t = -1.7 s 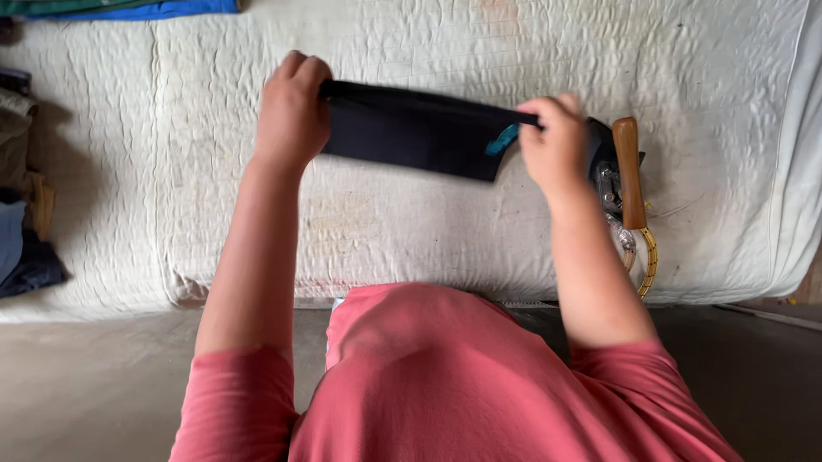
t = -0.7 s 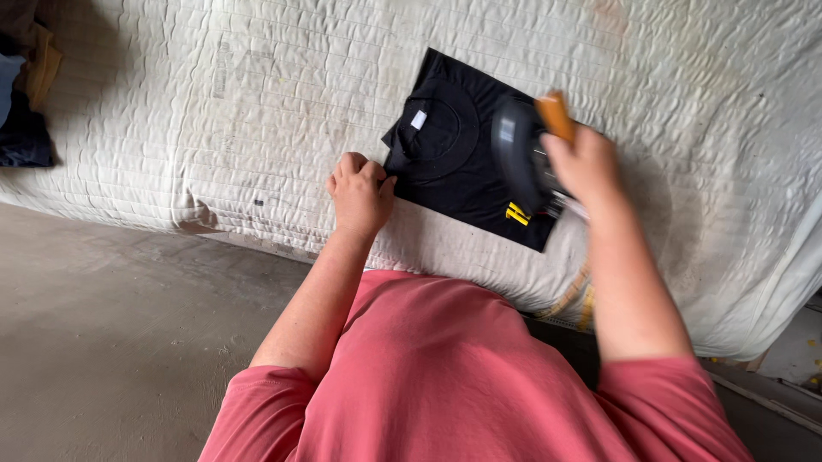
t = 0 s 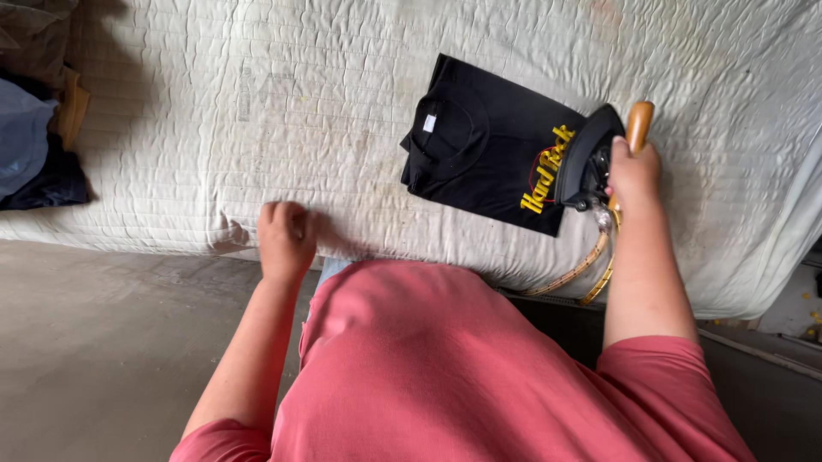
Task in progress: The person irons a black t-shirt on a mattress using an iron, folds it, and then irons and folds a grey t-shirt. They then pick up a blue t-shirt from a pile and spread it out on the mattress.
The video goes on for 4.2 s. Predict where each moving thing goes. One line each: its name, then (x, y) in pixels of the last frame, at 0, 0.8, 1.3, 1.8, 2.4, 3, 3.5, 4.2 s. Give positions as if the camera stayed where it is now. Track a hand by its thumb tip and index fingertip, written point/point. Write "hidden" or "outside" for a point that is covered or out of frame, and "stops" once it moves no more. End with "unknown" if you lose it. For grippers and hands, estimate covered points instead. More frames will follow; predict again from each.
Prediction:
black Hard Rock Cafe t-shirt: (495, 146) (495, 146) (504, 146) (411, 154) outside outside outside hidden
iron with wooden handle: (600, 157) (546, 201) (654, 198) (637, 201) stops
grey t-shirt with orange print: hidden hidden outside outside outside outside (103, 11) (417, 133)
left hand: (314, 223)/(303, 219) (336, 187)/(334, 190) (431, 152)/(415, 140) (299, 121)/(309, 108) outside outside (325, 281)/(322, 221) (337, 121)/(338, 120)
right hand: (608, 134)/(614, 151) (551, 216)/(568, 201) (611, 200)/(641, 190) (507, 156)/(492, 123) outside (417, 145)/(417, 134) (358, 111)/(339, 119) (525, 240)/(540, 235)

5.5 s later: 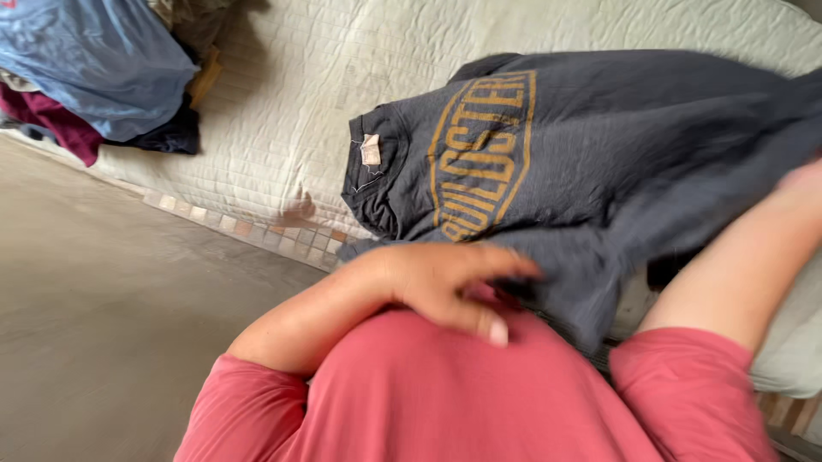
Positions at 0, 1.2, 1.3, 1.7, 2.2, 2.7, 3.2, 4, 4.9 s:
iron with wooden handle: (705, 242) (705, 242) (705, 242) (705, 242) (705, 242) (705, 242) (736, 243) (767, 236) (767, 236)
grey t-shirt with orange print: (578, 160) (473, 320) (475, 348) (534, 89) (540, 95) (510, 141) (487, 136) (520, 156) (528, 119)
left hand: (497, 338)/(532, 276) (161, 238)/(162, 196) (134, 172)/(122, 132) outside (411, 201)/(382, 176) (313, 186)/(302, 186) (311, 187)/(295, 194) (296, 202)/(288, 213) outside

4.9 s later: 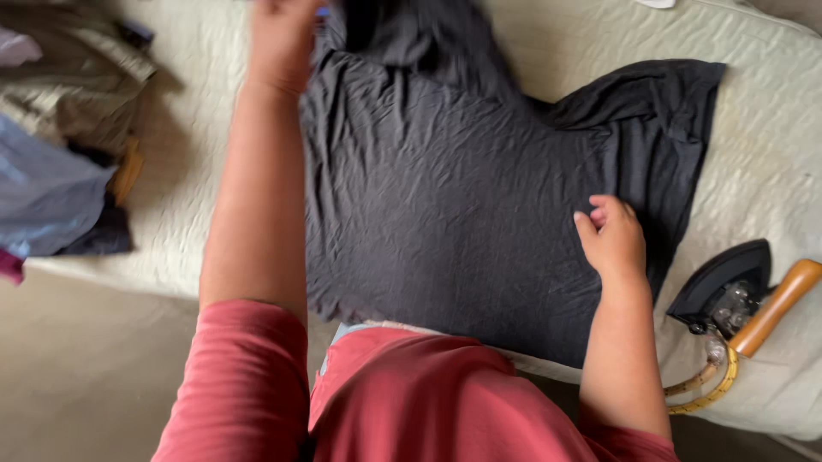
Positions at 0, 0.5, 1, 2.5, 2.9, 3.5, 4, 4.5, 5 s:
iron with wooden handle: (738, 298) (738, 298) (738, 298) (313, 212) (356, 212) (502, 313) (484, 203) (564, 224) (307, 55)
grey t-shirt with orange print: (475, 199) (478, 159) (491, 188) (443, 184) (472, 199) (460, 212) (460, 203) (468, 177) (461, 168)
left hand: outside (309, 5)/outside (297, 9)/outside (243, 248)/(241, 256) (240, 241)/(235, 255) (238, 286)/(245, 300) (235, 278)/(238, 289) (255, 291)/(243, 295) (248, 290)/(241, 301)
right hand: (582, 223)/(594, 209) (717, 56)/(728, 58) (770, 78)/(757, 100) (304, 213)/(329, 208) (346, 206)/(367, 201) (511, 299)/(521, 318) (480, 195)/(498, 192) (581, 211)/(586, 241) (292, 33)/(326, 37)

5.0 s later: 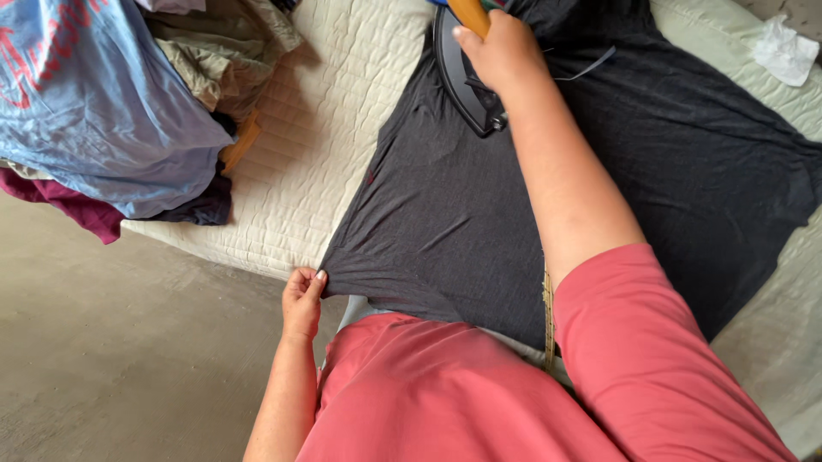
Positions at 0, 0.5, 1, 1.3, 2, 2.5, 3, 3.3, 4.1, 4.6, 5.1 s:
iron with wooden handle: (470, 62) (579, 165) (742, 228) (528, 257) (762, 360) (772, 372) stops
grey t-shirt with orange print: (565, 193) (544, 212) (536, 205) (557, 190) (552, 211) (583, 225) (605, 153) (600, 170) (542, 237) (571, 251) (560, 235)
left hand: (324, 277)/(317, 287) (318, 274)/(311, 281) (317, 267)/(311, 273) (322, 264)/(315, 272) (361, 312)/(348, 308) (362, 313)/(352, 328) unknown
right hand: (458, 33)/(482, 42) (565, 165)/(577, 169) (758, 205)/(765, 231) (510, 294)/(521, 257) (784, 362)/(813, 373) (677, 381)/(679, 386) (804, 272)/(780, 275) (708, 306)/(711, 321) (671, 381)/(700, 376) (532, 248)/(545, 231) (475, 303)/(468, 291)

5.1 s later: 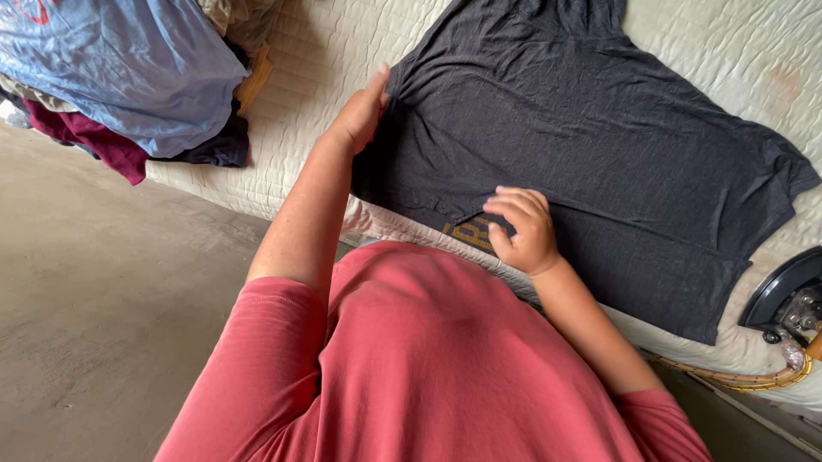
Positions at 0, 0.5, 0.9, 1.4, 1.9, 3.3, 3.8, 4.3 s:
iron with wooden handle: (790, 302) (790, 302) (790, 302) (792, 303) (483, 180) (802, 299) (792, 301) (792, 301)
grey t-shirt with orange print: (578, 160) (581, 175) (581, 175) (581, 175) (569, 163) (575, 173) (588, 175) (563, 169)
left hand: (388, 72)/(398, 118) (449, 180)/(438, 124) (489, 222)/(473, 156) (458, 200)/(422, 167) (344, 173)/(315, 169) (478, 104)/(464, 69) outside outside
right hand: (489, 231)/(481, 218) (530, 217)/(550, 187) (696, 294)/(736, 298) (820, 289)/outside (487, 181)/(507, 181) outside unknown

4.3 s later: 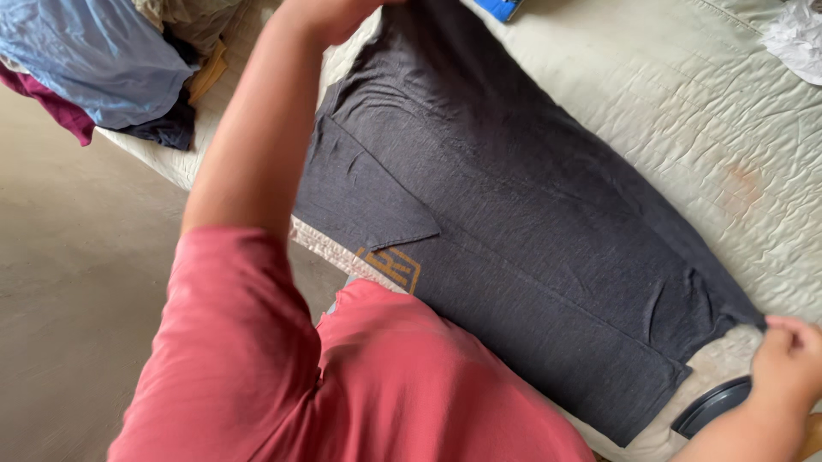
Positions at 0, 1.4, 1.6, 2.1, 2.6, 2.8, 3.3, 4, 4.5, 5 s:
iron with wooden handle: (714, 408) (714, 408) (714, 408) (714, 408) (714, 408) (714, 408) (714, 408) (734, 415) (557, 301) (352, 106)
grey t-shirt with orange print: (514, 225) (451, 245) (457, 245) (467, 257) (467, 257) (467, 257) (486, 272) (488, 276) (448, 244) (418, 246)
left hand: (386, 22)/(373, 29) (312, 111)/(350, 151) (348, 127)/(328, 141) (367, 170)/(364, 132) (429, 211)/(421, 156) (435, 219)/(431, 161) (575, 353)/(609, 329) (556, 337)/(572, 286) (317, 178)/(306, 170) (285, 176)/(282, 176)
right hand: (783, 335)/(769, 319) (448, 178)/(450, 188) (453, 187)/(464, 185) (383, 217)/(406, 182) (556, 293)/(574, 281) (625, 353)/(668, 353) (707, 355)/(692, 365) (750, 421)/(799, 436) (561, 298)/(586, 294) (315, 86)/(340, 91)

